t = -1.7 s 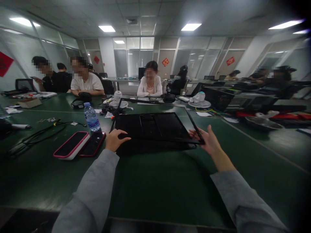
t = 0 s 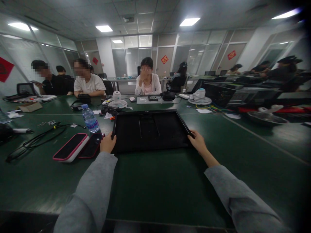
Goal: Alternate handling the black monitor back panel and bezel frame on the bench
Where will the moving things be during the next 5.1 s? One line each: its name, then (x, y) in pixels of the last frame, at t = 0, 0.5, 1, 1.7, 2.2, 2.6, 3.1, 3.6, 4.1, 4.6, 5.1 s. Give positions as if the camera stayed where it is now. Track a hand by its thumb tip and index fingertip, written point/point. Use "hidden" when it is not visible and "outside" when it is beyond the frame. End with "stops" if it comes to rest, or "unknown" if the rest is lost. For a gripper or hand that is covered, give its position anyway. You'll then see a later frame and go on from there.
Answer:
left hand: (116, 135)/(114, 133) (115, 135)/(113, 132) (114, 135)/(112, 132) (114, 136)/(113, 134) (114, 135)/(112, 136) (114, 135)/(112, 136) (114, 135)/(112, 137) (115, 134)/(111, 133) (130, 139)/(129, 131) (121, 135)/(120, 129) (115, 134)/(112, 132)
right hand: (188, 135)/(188, 130) (187, 135)/(187, 129) (187, 134)/(188, 129) (188, 136)/(187, 130) (187, 135)/(187, 131) (187, 135)/(187, 130) (187, 135)/(187, 130) (187, 134)/(187, 130) (168, 139)/(169, 129) (170, 138)/(169, 130) (186, 133)/(188, 129)

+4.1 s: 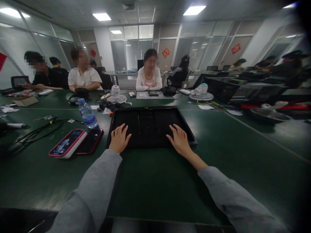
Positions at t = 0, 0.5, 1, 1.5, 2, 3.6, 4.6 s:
left hand: (129, 135)/(128, 126) (120, 131)/(119, 125) (113, 130)/(111, 128) stops
right hand: (169, 135)/(170, 125) (170, 134)/(170, 126) (187, 129)/(189, 126) stops

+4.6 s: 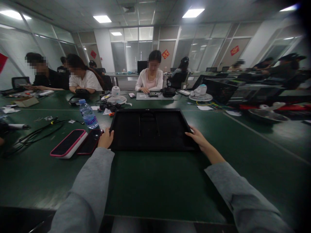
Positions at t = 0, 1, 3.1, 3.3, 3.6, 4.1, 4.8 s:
black monitor back panel: (151, 129) (153, 130) hidden hidden (247, 128) stops
black monitor bezel frame: (151, 129) (152, 130) hidden hidden (218, 102) (161, 116) (150, 118)
left hand: (113, 131)/(110, 129) (114, 131)/(111, 128) (115, 130)/(114, 128) (116, 130)/(115, 128) (115, 130)/(115, 128) (113, 126)/(108, 121) (111, 128)/(112, 128)

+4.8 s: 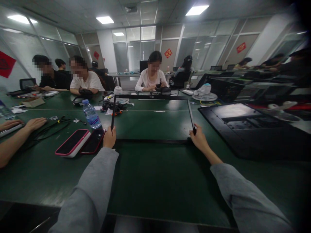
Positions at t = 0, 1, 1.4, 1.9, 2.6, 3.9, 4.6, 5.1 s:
black monitor bezel frame: (153, 118) (159, 114) (159, 113) (158, 113) (156, 114) (152, 130) (157, 111) (158, 115)
left hand: (114, 128)/(114, 128) (116, 127)/(115, 127) (117, 127)/(115, 127) (116, 127)/(115, 127) (116, 128)/(115, 128) (118, 134)/(116, 134) (112, 125)/(105, 120) (114, 126)/(107, 120)
right hand: (190, 131)/(193, 125) (198, 127)/(201, 122) (199, 127)/(201, 122) (198, 127)/(200, 122) (197, 128)/(198, 123) (190, 134)/(190, 131) (200, 126)/(203, 120) (197, 127)/(201, 122)

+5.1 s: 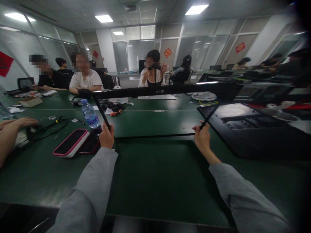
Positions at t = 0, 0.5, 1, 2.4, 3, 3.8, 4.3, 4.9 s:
black monitor bezel frame: (157, 115) (152, 123) (151, 130) (151, 132) (151, 132) (151, 131) (151, 131) (151, 128)
left hand: (113, 126)/(106, 120) (115, 129)/(113, 125) (116, 133)/(116, 132) (117, 133)/(115, 132) (116, 133)/(116, 133) (116, 133)/(116, 132) (116, 133)/(115, 132) (116, 131)/(115, 128)
right hand: (197, 127)/(200, 121) (192, 130)/(192, 126) (189, 133)/(189, 131) (189, 133)/(190, 131) stops

